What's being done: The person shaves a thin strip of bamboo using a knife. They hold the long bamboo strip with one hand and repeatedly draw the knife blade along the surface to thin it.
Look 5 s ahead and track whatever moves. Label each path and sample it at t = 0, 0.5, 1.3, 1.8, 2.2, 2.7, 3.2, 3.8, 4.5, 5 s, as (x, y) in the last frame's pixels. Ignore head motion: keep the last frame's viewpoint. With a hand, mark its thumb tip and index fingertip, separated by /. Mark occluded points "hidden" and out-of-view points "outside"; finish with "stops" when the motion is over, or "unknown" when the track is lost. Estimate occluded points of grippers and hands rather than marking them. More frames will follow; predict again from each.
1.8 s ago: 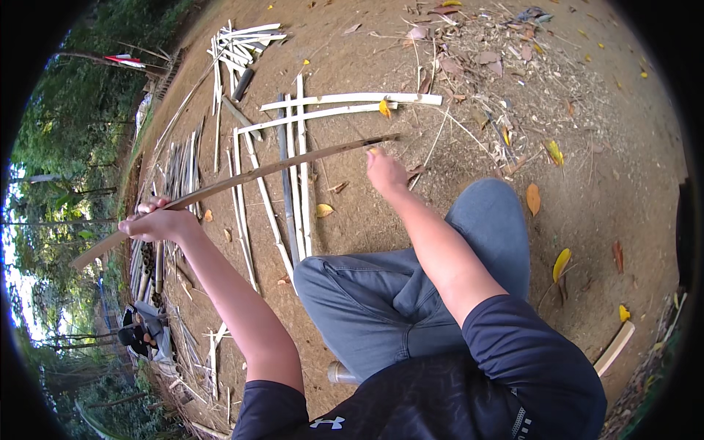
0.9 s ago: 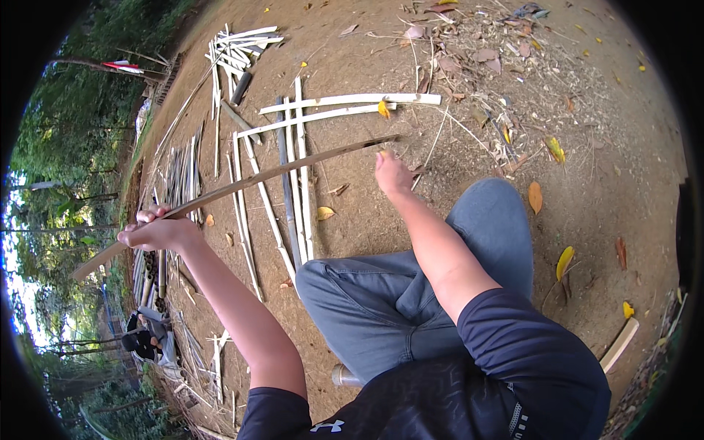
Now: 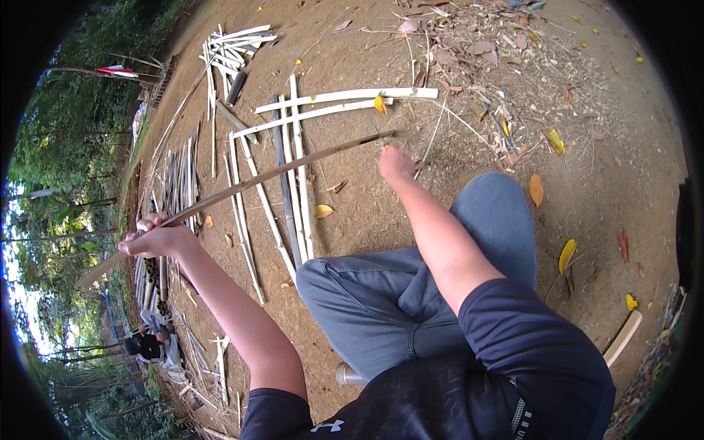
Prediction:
yellow-handled knife: (385, 144) (392, 148) (375, 143) (368, 147) (378, 145) (393, 145) (390, 142) (400, 144) (380, 140) (397, 144)
left hand: (121, 250)/(137, 235) (124, 251)/(141, 238) (126, 250)/(137, 236) (128, 250)/(138, 239) (126, 250)/(138, 237) (126, 245)/(137, 235) (126, 242)/(134, 237) (120, 239)/(130, 231) stops

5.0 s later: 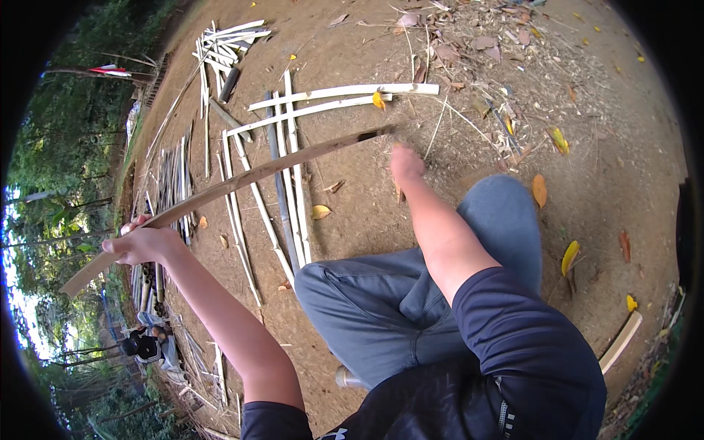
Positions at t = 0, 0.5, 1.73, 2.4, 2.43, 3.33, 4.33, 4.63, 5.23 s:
right hand: (391, 147)/(400, 149) (396, 145)/(406, 149) (389, 148)/(398, 153) (392, 155)/(389, 168) (391, 153)/(386, 168) (389, 158)/(393, 163) (388, 144)/(398, 148) stops

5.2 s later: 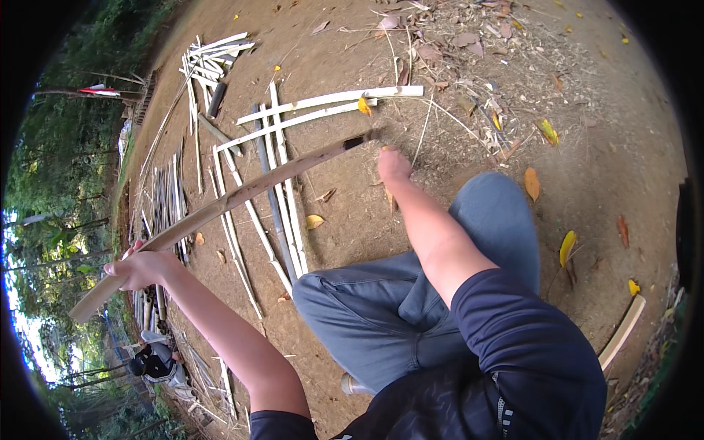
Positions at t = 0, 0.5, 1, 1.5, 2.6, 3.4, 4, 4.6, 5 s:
long brown bamboo strip: (234, 197) (236, 198) (233, 204) (213, 217) (228, 199) (235, 209) (233, 200) stops
yellow-handled knife: (383, 144) (363, 144) (387, 146) (379, 159) (370, 154) (372, 150) (386, 155) (375, 151) (376, 150)
left hand: (110, 266)/(117, 267) (112, 266)/(120, 269) (113, 275)/(123, 269) (120, 256)/(124, 264) (124, 248)/(127, 261) (134, 260)/(136, 270) (127, 251)/(129, 261) stops
right hand: (382, 152)/(390, 151) (375, 154)/(382, 154) (387, 151)/(396, 156) (379, 166)/(390, 170) (367, 158)/(375, 164) (365, 159)/(376, 161) (377, 165)/(385, 165) (379, 160)/(385, 161) (375, 155)/(385, 158)

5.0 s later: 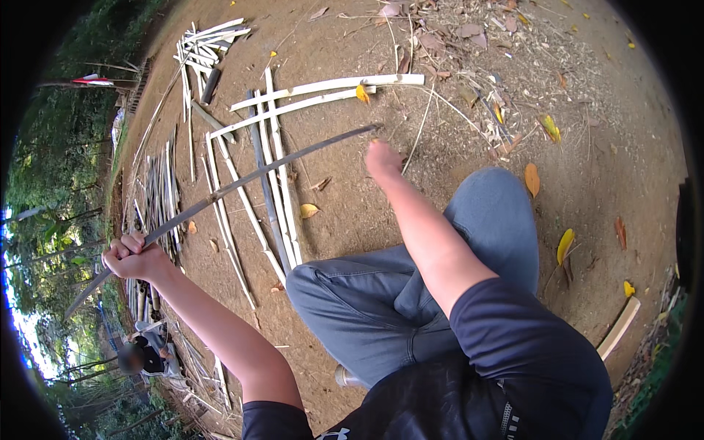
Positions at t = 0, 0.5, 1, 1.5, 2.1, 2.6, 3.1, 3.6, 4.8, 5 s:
long brown bamboo strip: (224, 190) (222, 190) (221, 193) (194, 219) (194, 223) (200, 216) (214, 200) (218, 209) (221, 202) (223, 198)
yellow-handled knife: (374, 139) (377, 138) (381, 139) (319, 174) (322, 164) (361, 146) (348, 143) (359, 150) (363, 140) (354, 139)
left hand: (112, 245)/(121, 260) (113, 244)/(122, 259) (117, 247)/(125, 262) (120, 252)/(116, 262) (118, 257)/(115, 267) (118, 255)/(115, 265) (117, 252)/(122, 263) (125, 262)/(135, 275) (119, 257)/(130, 268) (117, 256)/(128, 267)
right hand: (373, 144)/(383, 147) (378, 143)/(386, 146) (377, 144)/(386, 148) (324, 179)/(338, 180) (332, 170)/(342, 171) (356, 152)/(367, 155) (348, 155)/(359, 157) (352, 156)/(359, 157) (361, 146)/(371, 149) (358, 146)/(369, 149)

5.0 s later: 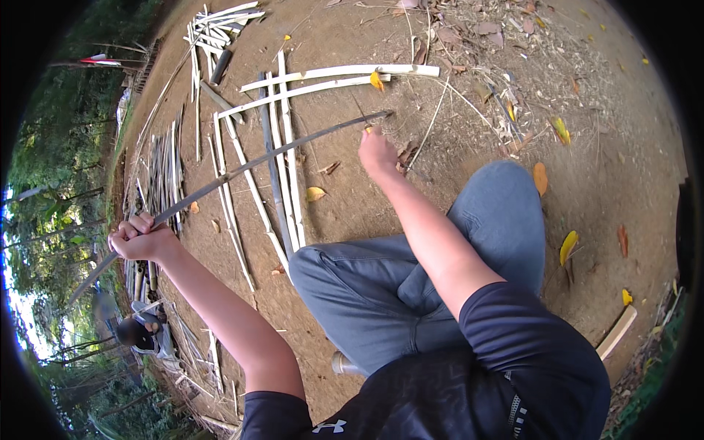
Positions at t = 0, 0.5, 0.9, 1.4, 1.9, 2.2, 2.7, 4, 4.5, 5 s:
long brown bamboo strip: (231, 174) (224, 178) (206, 191) (208, 200) (219, 198) (217, 191) (217, 186) (228, 185) stops
yellow-handled knife: (366, 125) (390, 121) (321, 160) (363, 141) (320, 155) (335, 148) (352, 141) (347, 135) (356, 138) (345, 145)
left hand: (118, 229)/(129, 240) (119, 227)/(128, 240) (124, 229)/(122, 238) (123, 237)/(117, 245) (129, 244)/(126, 254) (123, 235)/(120, 245) (118, 232)/(119, 242) (126, 240)/(132, 251) stops
right hand: (369, 132)/(380, 136) (385, 124)/(393, 131) (332, 170)/(343, 173) (352, 148)/(361, 156) (324, 163)/(336, 165) (332, 154)/(345, 158) (360, 145)/(369, 148) (346, 145)/(357, 146) (358, 142)/(367, 147) (347, 149)/(354, 154)

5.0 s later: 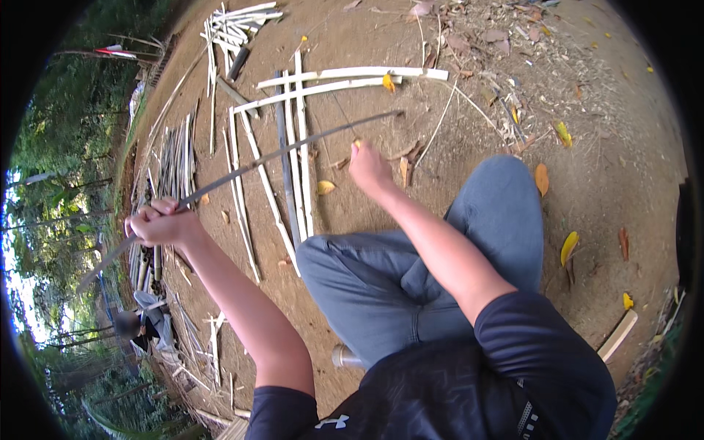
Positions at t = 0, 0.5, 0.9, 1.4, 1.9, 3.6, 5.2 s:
long brown bamboo strip: (242, 169) (243, 172) (239, 171) (240, 172) (243, 171) (238, 174) (164, 173)
yellow-handled knife: (356, 140) (364, 135) (372, 132) (372, 126) (373, 133) (368, 137) (452, 94)
left hand: (138, 212)/(147, 224) (143, 215)/(151, 226) (139, 212)/(149, 223) (147, 214)/(151, 224) (143, 213)/(149, 225) (147, 214)/(153, 225) (97, 170)/(121, 153)
right hand: (358, 143)/(365, 149) (362, 141)/(370, 146) (373, 137)/(383, 141) (368, 132)/(380, 135) (378, 136)/(387, 141) (375, 143)/(381, 146) (452, 119)/(456, 119)

